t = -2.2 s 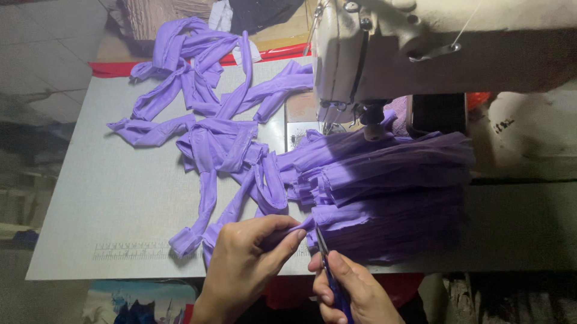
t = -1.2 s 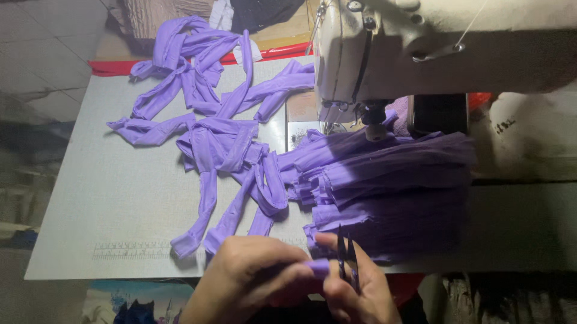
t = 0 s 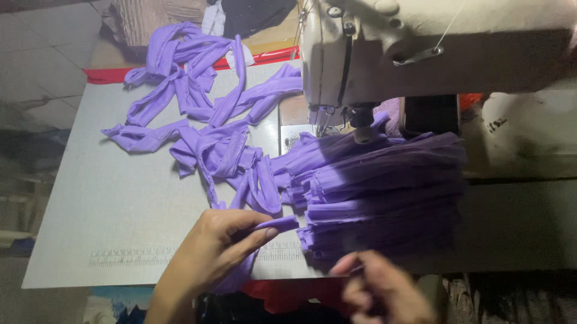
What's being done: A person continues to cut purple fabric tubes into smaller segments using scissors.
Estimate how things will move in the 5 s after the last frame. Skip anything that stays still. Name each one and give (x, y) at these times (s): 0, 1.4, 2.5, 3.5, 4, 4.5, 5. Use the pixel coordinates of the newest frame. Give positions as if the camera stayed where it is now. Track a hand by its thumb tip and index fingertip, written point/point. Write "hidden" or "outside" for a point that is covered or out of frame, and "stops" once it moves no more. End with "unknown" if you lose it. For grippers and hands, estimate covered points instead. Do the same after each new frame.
black thread snips: (362, 277) (529, 206) (330, 257) (575, 195) (368, 264) (340, 256) (315, 264)
long chain of purple fabric tubes: (243, 202) (249, 201) (249, 212) (252, 214) (261, 207) (255, 219) (256, 223)
left hand: (274, 234)/(279, 229) (277, 228)/(277, 223) (274, 234)/(268, 244) (273, 234)/(277, 226) (278, 222)/(285, 218) (273, 234)/(286, 222) (272, 238)/(284, 229)
right hand: (381, 263)/(348, 267) (497, 203)/(496, 213) (334, 235)/(307, 258) (515, 188)/(518, 196) (385, 259)/(348, 265) (343, 233)/(322, 260) (320, 252)/(297, 270)

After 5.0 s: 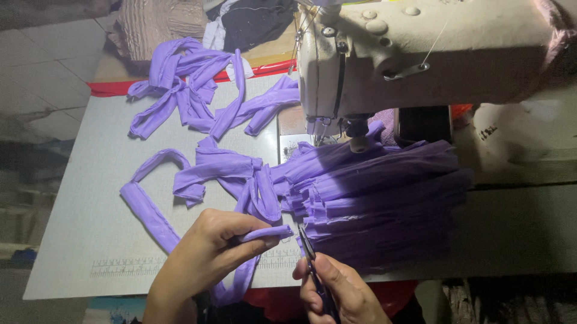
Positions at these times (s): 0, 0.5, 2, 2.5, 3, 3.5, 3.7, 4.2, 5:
black thread snips: (316, 270) (318, 269) (252, 228) (244, 233) (255, 227) (247, 271) (244, 273) (261, 251) (241, 266)
long chain of purple fabric tubes: (257, 229) (253, 234) (164, 276) (163, 270) (174, 267) (172, 273) (170, 275) (197, 275) (181, 271)
left hand: (273, 244)/(284, 235) (273, 246)/(285, 235) (160, 252)/(156, 236) (158, 251)/(150, 243) (150, 258)/(147, 243) (195, 266)/(126, 244) (199, 268)/(129, 245) (202, 267)/(164, 245) (208, 268)/(175, 248)
right hand: (320, 258)/(298, 276) (322, 259)/(300, 268) (210, 260)/(238, 256) (211, 258)/(240, 256) (225, 250)/(250, 249) (200, 276)/(236, 277) (194, 275)/(231, 275) (217, 240)/(239, 260) (234, 286)/(237, 258)

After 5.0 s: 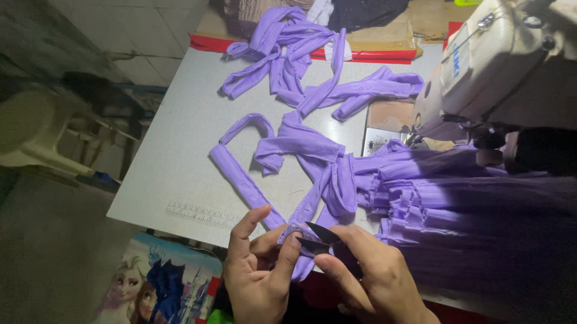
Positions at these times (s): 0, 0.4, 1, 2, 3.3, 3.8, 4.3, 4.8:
black thread snips: (330, 246) (418, 258) (531, 275) (480, 313) (376, 234) (371, 267) (357, 251) (358, 230)
long chain of purple fabric tubes: (298, 234) (299, 199) (353, 165) (352, 248) (311, 253) (316, 245) (318, 248) (317, 253)
left hand: (298, 238)/(268, 210) (245, 163)/(210, 137) (449, 211)/(467, 197) (322, 227)/(327, 222) (293, 249)/(301, 239) (312, 251)/(300, 231) (315, 250)/(306, 232) (309, 254)/(290, 251)
right hand: (322, 262)/(325, 236) (356, 310)/(357, 284) (512, 268)/(531, 254) (416, 289)/(453, 320) (325, 249)/(362, 254) (317, 270)/(348, 264) (326, 249)/(325, 258) (324, 245)/(327, 255)

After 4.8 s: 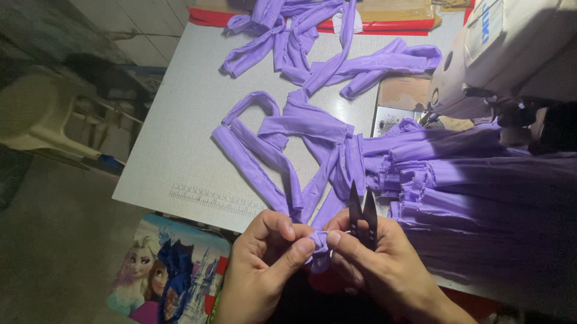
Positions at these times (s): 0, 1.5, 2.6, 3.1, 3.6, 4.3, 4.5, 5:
black thread snips: (363, 219) hidden hidden (543, 267) outside outside (440, 261) (409, 247)
long chain of purple fabric tubes: (319, 243) (344, 172) (286, 134) (407, 219) (401, 217) (353, 130) (348, 133) (352, 140)
left hand: (311, 243)/(291, 240) (330, 191)/(330, 168) (275, 123)/(286, 119) (395, 258)/(425, 232) (445, 250)/(455, 228) (405, 204)/(404, 191) (412, 205)/(407, 199) (412, 212)/(403, 217)
right hand: (326, 234)/(330, 244) outside (431, 298)/(457, 296) (447, 261)/(519, 282) (493, 321)/(500, 311) outside (471, 265)/(415, 257) (412, 240)/(389, 245)

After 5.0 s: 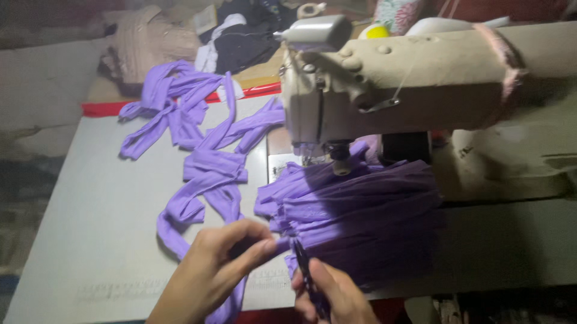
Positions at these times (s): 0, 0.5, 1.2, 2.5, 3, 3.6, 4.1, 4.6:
black thread snips: (308, 274) (497, 192) (308, 266) (301, 278) (303, 264) (395, 249) (489, 234) (313, 273)
long chain of purple fabric tubes: (216, 202) (223, 195) (220, 200) (226, 200) (222, 206) (234, 208) (225, 199) (221, 203)
left hand: (279, 249)/(277, 255) (271, 240)/(272, 239) (277, 242)/(278, 251) (270, 240)/(274, 249) (272, 254)/(269, 267) (289, 277)/(297, 273) (264, 237)/(267, 243) (258, 244)/(259, 252)
right hand: (308, 268)/(294, 278) (460, 189)/(457, 208) (312, 244)/(284, 271) (301, 271)/(278, 292) (304, 270)/(288, 278) (377, 264)/(376, 259) (447, 226)/(435, 217) (316, 267)/(293, 277)

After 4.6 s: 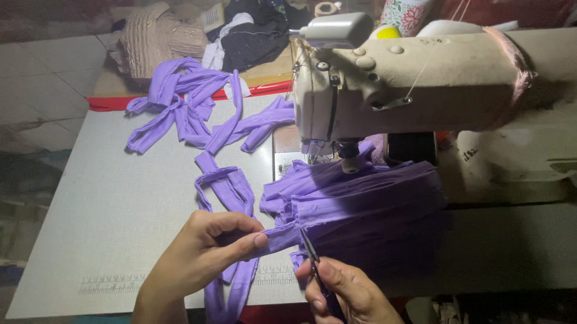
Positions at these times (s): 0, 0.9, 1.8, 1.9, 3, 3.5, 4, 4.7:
black thread snips: (318, 270) (405, 253) (325, 270) (322, 264) (496, 212) (328, 264) (407, 257) hidden
long chain of purple fabric tubes: (230, 198) (236, 203) (238, 199) (239, 195) (240, 186) (242, 190) (248, 195) (159, 197)
stack of cut purple fabric segments: (359, 221) (359, 221) (359, 221) (359, 221) (359, 221) (359, 221) (359, 221) (252, 217)
left hand: (266, 239)/(267, 247) (292, 284)/(296, 278) (299, 239)/(290, 244) (299, 243)/(293, 243) (296, 225)/(295, 235) (304, 236)/(297, 237) (322, 270)/(314, 250) (240, 229)/(239, 224)
right hand: (322, 264)/(298, 273) (365, 262)/(378, 264) (333, 256)/(305, 278) (328, 247)/(306, 274) (503, 233)/(479, 198) (335, 245)/(313, 284) (378, 245)/(379, 254) (292, 236)/(280, 229)

